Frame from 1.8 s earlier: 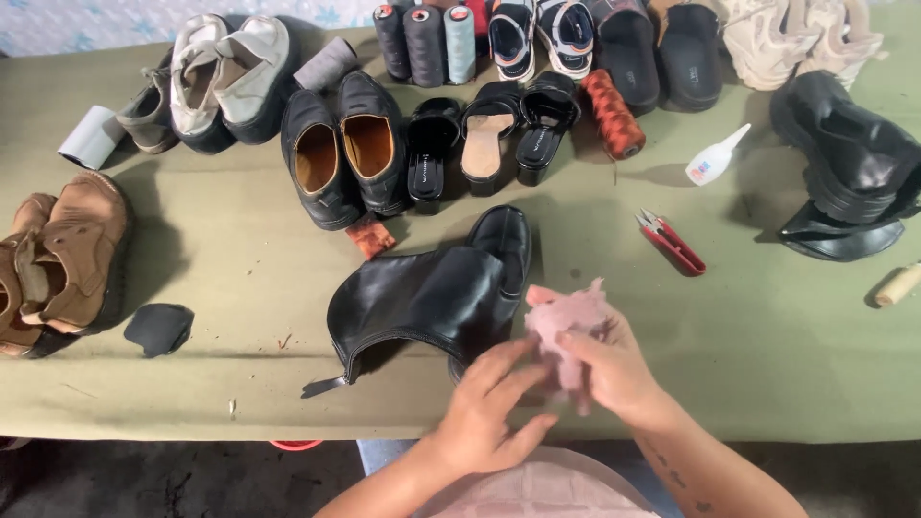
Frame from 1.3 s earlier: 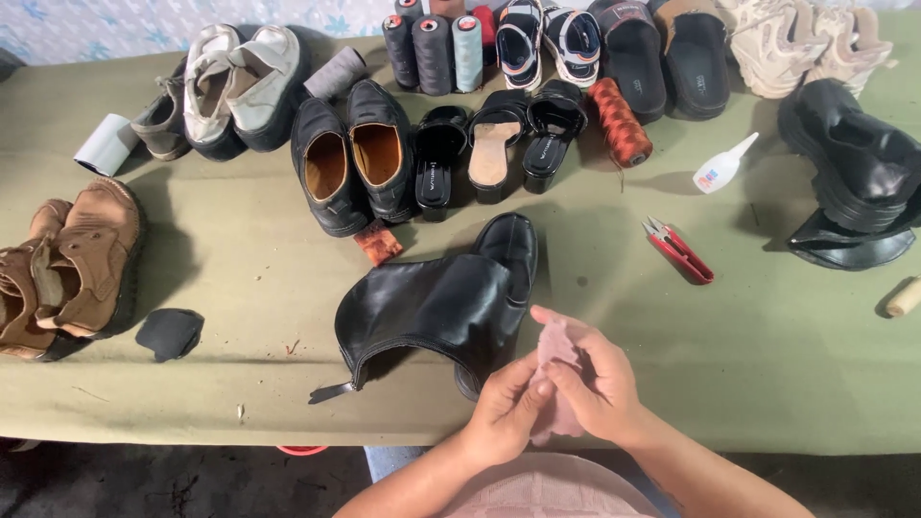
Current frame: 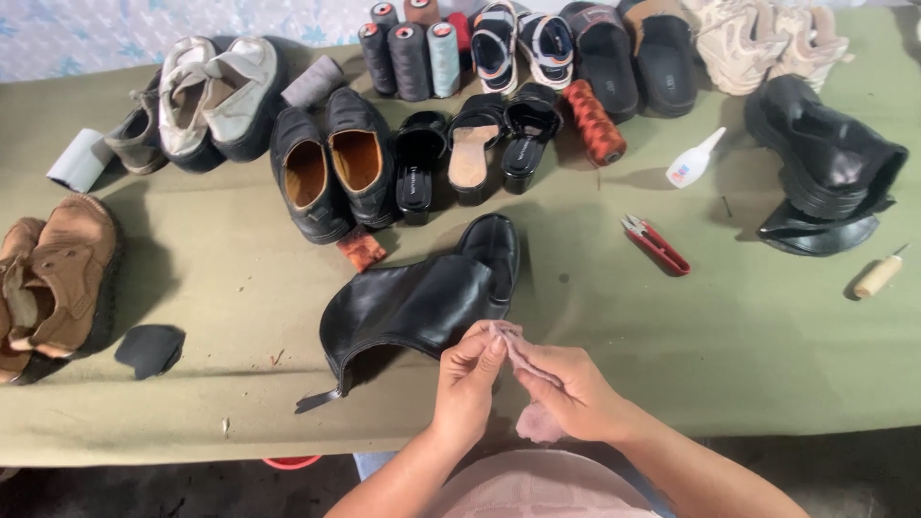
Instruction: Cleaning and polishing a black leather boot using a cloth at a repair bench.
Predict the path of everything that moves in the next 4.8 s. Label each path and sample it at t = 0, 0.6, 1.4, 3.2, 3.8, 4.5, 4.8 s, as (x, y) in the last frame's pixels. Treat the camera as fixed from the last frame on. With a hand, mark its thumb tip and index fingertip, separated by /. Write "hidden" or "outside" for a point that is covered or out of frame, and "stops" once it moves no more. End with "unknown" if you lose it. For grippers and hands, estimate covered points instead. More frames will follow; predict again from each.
pink polishing cloth: (530, 386) outside outside outside (792, 251) (569, 295) (555, 320)
left hand: (501, 340)/(522, 348) (532, 415)/(534, 404) unknown
right hand: (525, 371)/(502, 336) outside outside outside (837, 199)/(806, 180) (549, 240)/(533, 238) (496, 263)/(487, 252)

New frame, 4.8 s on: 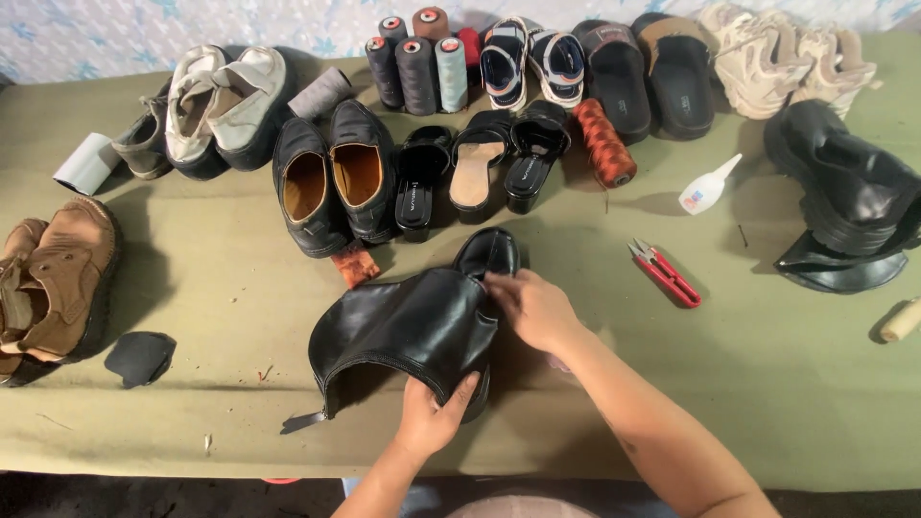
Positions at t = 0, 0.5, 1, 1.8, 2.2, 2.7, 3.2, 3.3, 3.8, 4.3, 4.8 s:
tall black leather boot: (422, 324) (422, 320) (433, 312) (435, 305) (438, 311) (436, 314) (431, 313) (430, 310) (431, 319) (425, 317) (417, 326)
pink polishing cloth: (554, 353) (530, 325) (507, 359) (510, 351) (502, 400) (526, 379) (515, 349) (466, 338) (536, 351) (504, 324) (507, 291)
left hand: (473, 377)/(466, 345) (450, 374)/(435, 346) (398, 312)/(456, 306) (409, 328)/(472, 324) (410, 332)/(473, 318) (401, 330)/(461, 320) (390, 333)/(464, 317) (390, 324)/(457, 317) (405, 351)/(464, 324) (478, 392)/(482, 367) (430, 386)/(439, 394)
right hand: (494, 290)/(486, 277) (514, 273)/(494, 268) (477, 336)/(458, 310) (456, 374)/(455, 362) (469, 432)/(471, 366) (534, 361)/(524, 390) (462, 368)/(468, 365) (460, 339)/(469, 337) (468, 386)/(474, 391) (505, 331)/(508, 343) (511, 308)/(506, 311)

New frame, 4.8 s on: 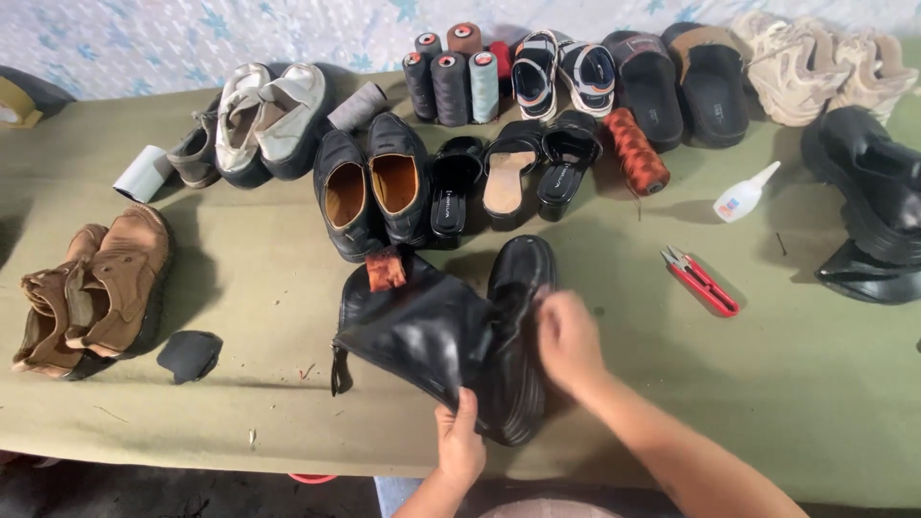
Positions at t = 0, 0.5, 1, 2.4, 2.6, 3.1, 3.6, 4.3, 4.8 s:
tall black leather boot: (449, 334) (448, 336) (459, 334) (439, 338) (438, 345) (436, 355) (436, 349) (470, 336) (475, 340)
pink polishing cloth: (544, 299) (572, 333) (570, 381) (511, 392) (563, 403) (566, 448) (578, 428) (588, 442) (632, 397)
left hand: (465, 393)/(474, 401) (482, 392)/(485, 411) (517, 405)/(505, 380) (532, 422)/(526, 388) (532, 427)/(528, 386) (536, 416)/(520, 374) (542, 415)/(522, 365) (587, 397)/(578, 366) (513, 452)/(512, 411)
right hand: (548, 316)/(542, 319) (555, 260)/(558, 262) (551, 294)/(544, 308) (505, 397)/(495, 349) (502, 322)/(490, 292) (501, 369)/(490, 338) (523, 342)/(508, 316) (594, 386)/(602, 339) (661, 380)/(667, 354)

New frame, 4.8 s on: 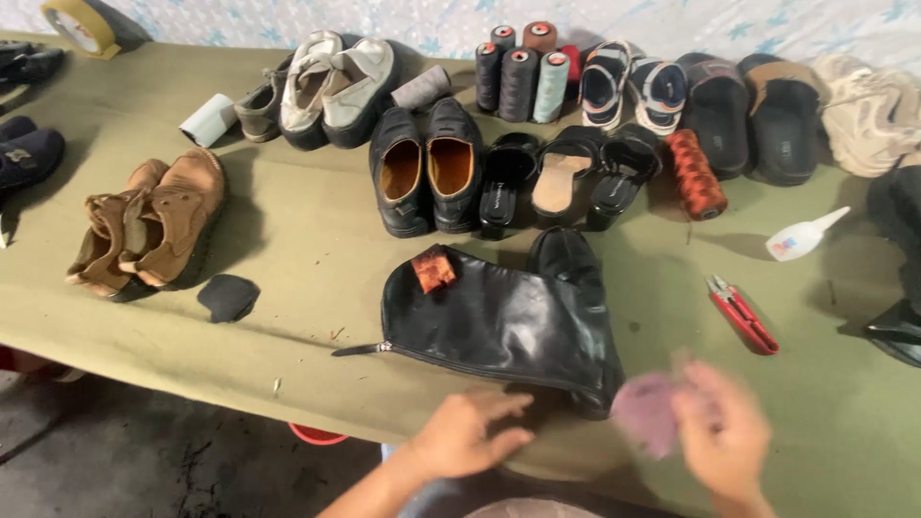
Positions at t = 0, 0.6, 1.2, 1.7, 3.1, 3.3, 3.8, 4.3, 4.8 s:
tall black leather boot: (507, 324) (475, 318) (492, 314) (558, 334) (517, 338) (475, 352) (510, 355) (505, 371) (512, 374)
pink polishing cloth: (651, 409) (520, 358) (540, 358) (654, 304) (561, 396) (473, 409) (550, 360) (568, 388) (417, 355)
left hand: (528, 437)/(531, 398) (388, 279)/(396, 265) (459, 296)/(418, 256) (487, 345)/(469, 302) (394, 292)/(392, 261) (329, 296)/(331, 263) (535, 377)/(533, 348) (586, 444)/(562, 368) (454, 362)/(470, 336)
right hand: (683, 397)/(694, 373) (556, 390)/(524, 353) (558, 395)/(558, 358) (681, 312)/(684, 297) (590, 431)/(595, 402) (502, 460)/(505, 410) (552, 377)/(561, 361) (581, 349)/(581, 306) (578, 358)/(584, 319)

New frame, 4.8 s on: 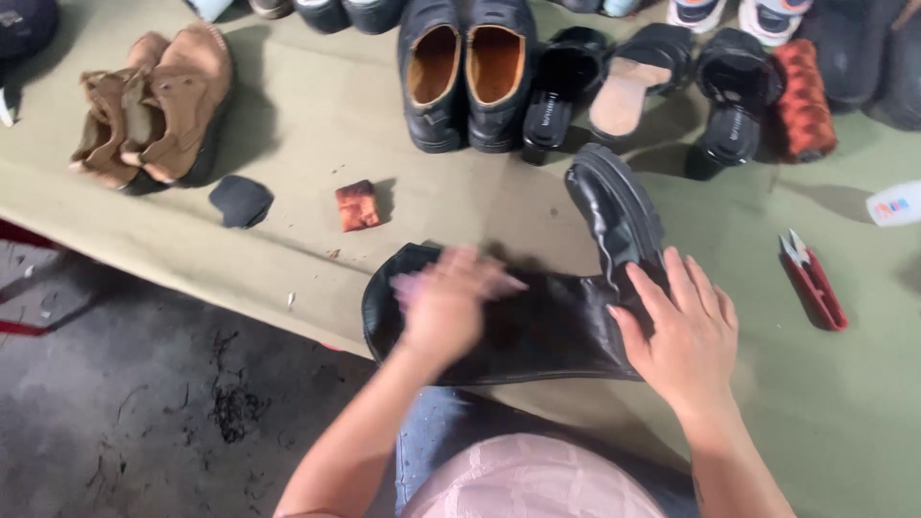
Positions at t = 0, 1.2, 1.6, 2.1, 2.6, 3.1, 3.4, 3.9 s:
tall black leather boot: (540, 319) (522, 294) (542, 308) (546, 309) (515, 300) (536, 306) (519, 293) (531, 298)
pink polishing cloth: (439, 285) (551, 302) (383, 267) (486, 294) (532, 309) (448, 247) (536, 290) (521, 277)
left hand: (478, 296)/(497, 271) (612, 335)/(613, 297) (421, 260)/(407, 231) (523, 316)/(544, 286) (602, 344)/(596, 304) (498, 257)/(487, 217) (590, 334)/(592, 292) (556, 293)/(565, 271)

